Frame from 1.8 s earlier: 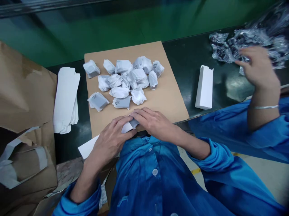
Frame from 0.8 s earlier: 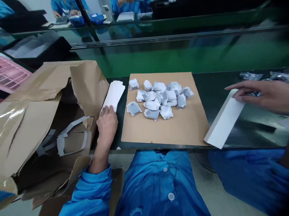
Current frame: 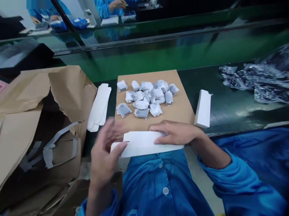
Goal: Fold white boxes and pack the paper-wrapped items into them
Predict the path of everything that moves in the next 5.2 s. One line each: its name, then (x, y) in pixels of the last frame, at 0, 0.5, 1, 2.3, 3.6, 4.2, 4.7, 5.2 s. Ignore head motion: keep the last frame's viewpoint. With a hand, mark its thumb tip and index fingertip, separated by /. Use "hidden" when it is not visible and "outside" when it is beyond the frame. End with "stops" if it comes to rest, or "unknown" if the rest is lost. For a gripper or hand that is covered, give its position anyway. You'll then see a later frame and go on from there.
white cardboard box: (203, 109) (203, 109) (203, 109) (203, 109) (203, 109) (203, 109) (203, 109) (209, 100)
white cardboard box: (147, 143) (158, 141) (146, 131) (144, 146) (131, 134) (128, 135) (186, 109) (195, 101)
paper-wrapped item: (123, 110) (123, 110) (123, 110) (123, 110) (168, 132) (150, 133) hidden hidden
left hand: (129, 142)/(124, 133) (136, 139)/(138, 136) (148, 142)/(127, 122) (148, 147)/(139, 123) (137, 140)/(151, 139) (142, 141)/(150, 141) (116, 118)/(107, 105) (98, 113)/(94, 103)
right hand: (151, 141)/(147, 138) (157, 147)/(152, 132) (155, 141)/(151, 123) (147, 143)/(141, 137) (172, 135)/(167, 124) (153, 140)/(152, 124) (199, 93)/(197, 78) (196, 117)/(192, 109)

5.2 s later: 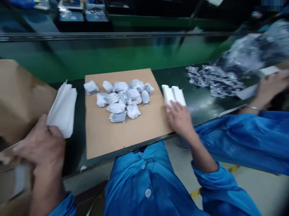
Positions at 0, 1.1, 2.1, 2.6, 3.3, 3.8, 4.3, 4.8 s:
white cardboard box: (179, 98) (186, 107) hidden hidden hidden hidden hidden hidden
white cardboard box: (169, 98) (186, 97) stops
white cardboard box: (60, 108) (131, 146) (112, 136) (119, 150) (125, 152) (130, 151) (126, 156) (125, 157)
left hand: (60, 123)/(51, 111) (113, 153)/(113, 144) (127, 140)/(101, 123) (129, 154)/(101, 133) (134, 153)/(123, 138) (135, 157)/(127, 139) (135, 153)/(125, 138) (135, 156)/(115, 133)
right hand: (171, 114)/(167, 106) (133, 157)/(124, 137) (122, 158)/(119, 134) (125, 147)/(117, 134) (130, 151)/(125, 131) (129, 141)/(120, 129) (123, 147)/(122, 140) (127, 143)/(122, 141)

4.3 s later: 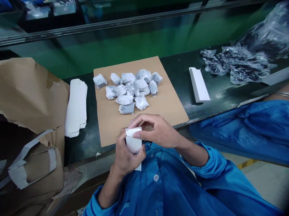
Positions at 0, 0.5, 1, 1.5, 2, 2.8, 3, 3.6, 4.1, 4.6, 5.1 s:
white cardboard box: (134, 144) (134, 145) (130, 150) (113, 139) (110, 136) (107, 136) (105, 137) (126, 125) (177, 99) (179, 92) (179, 92)
white cardboard box: hidden hidden hidden hidden hidden hidden hidden (76, 108) (71, 104) (127, 142) (135, 140)
paper-wrapped item: (126, 109) (126, 109) (126, 109) (122, 110) (123, 118) (139, 131) (131, 127) hidden hidden hidden hidden
left hand: (143, 142)/(133, 128) (143, 145)/(123, 123) (138, 143)/(122, 125) (93, 133)/(90, 125) (115, 141)/(112, 126) (120, 138)/(132, 139) (119, 138)/(131, 138) (121, 135)/(125, 127) (78, 120)/(77, 115) (109, 144)/(91, 124) (116, 143)/(116, 135)
right hand: (132, 135)/(131, 129) (135, 132)/(130, 130) (131, 142)/(124, 136) (127, 114)/(121, 113) (129, 118)/(129, 113) (145, 132)/(137, 124) (135, 130)/(127, 120) (144, 111)/(137, 101) (161, 85)/(157, 78) (144, 143)/(143, 140) (141, 148)/(132, 128)

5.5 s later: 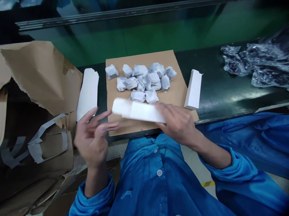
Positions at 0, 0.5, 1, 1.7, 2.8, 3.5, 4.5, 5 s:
white cardboard box: (142, 112) (137, 128) (138, 136) (136, 133) (120, 124) (114, 127) (113, 126) (188, 92)
paper-wrapped item: (138, 96) (138, 96) (138, 96) (138, 96) (136, 114) (156, 111) hidden hidden
left hand: (110, 124)/(106, 112) (143, 129)/(127, 110) (142, 135)/(138, 125) (142, 137)/(128, 114) (113, 119)/(104, 106) (129, 129)/(138, 123) (133, 127)/(138, 123) (100, 107)/(98, 99)
right hand: (155, 117)/(153, 105) (139, 129)/(133, 114) (137, 120)/(138, 118) (138, 128)/(131, 127) (138, 116)/(132, 111) (159, 117)/(157, 106) (136, 122)/(137, 107) (200, 69)/(192, 60)

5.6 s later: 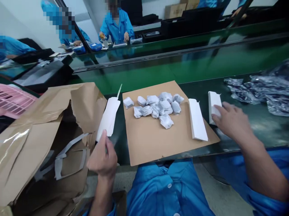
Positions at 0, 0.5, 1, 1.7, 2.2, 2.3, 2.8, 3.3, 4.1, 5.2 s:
white cardboard box: (214, 107) (220, 110) (220, 110) hidden hidden hidden hidden hidden hidden hidden
white cardboard box: (109, 118) (151, 155) (156, 153) (144, 153) (148, 162) (149, 162) (147, 162) (148, 161) (134, 164) (131, 148)
paper-wrapped item: (138, 112) (138, 112) (138, 112) (138, 112) (138, 112) (138, 112) (138, 112) (138, 112) (138, 112) (164, 134)
left hand: (107, 142)/(104, 130) (125, 150)/(123, 135) (135, 153)/(135, 150) (148, 150)/(136, 135) (153, 160)/(148, 152) (152, 160)/(148, 152) (153, 161)/(140, 136) (154, 162)/(146, 137) (130, 141)/(125, 135) (141, 152)/(153, 145)
right hand: (213, 113)/(212, 106) (161, 144)/(151, 145) (155, 162)/(149, 145) (149, 162)/(144, 142) (153, 130)/(149, 133) (152, 135)/(149, 142) (148, 153)/(141, 150) (151, 151)/(144, 148) (130, 137)/(127, 128) (169, 139)/(167, 131)

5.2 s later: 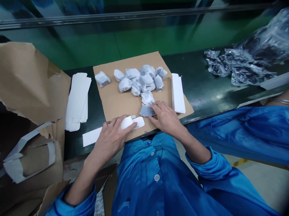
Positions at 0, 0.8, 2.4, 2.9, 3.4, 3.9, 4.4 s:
white cardboard box: (112, 131) (109, 132) hidden hidden hidden (113, 145) (112, 142)
paper-wrapped item: (147, 111) (136, 127) (138, 141) (139, 149) (140, 149) (142, 154) hidden
left hand: (125, 132)/(136, 124) (121, 134)/(138, 132) unknown
right hand: (152, 116)/(150, 108) (141, 131)/(136, 124) (142, 145)/(140, 141) (145, 153)/(139, 149) (144, 152)/(141, 152) (147, 153)/(144, 153) (144, 150)/(138, 148)

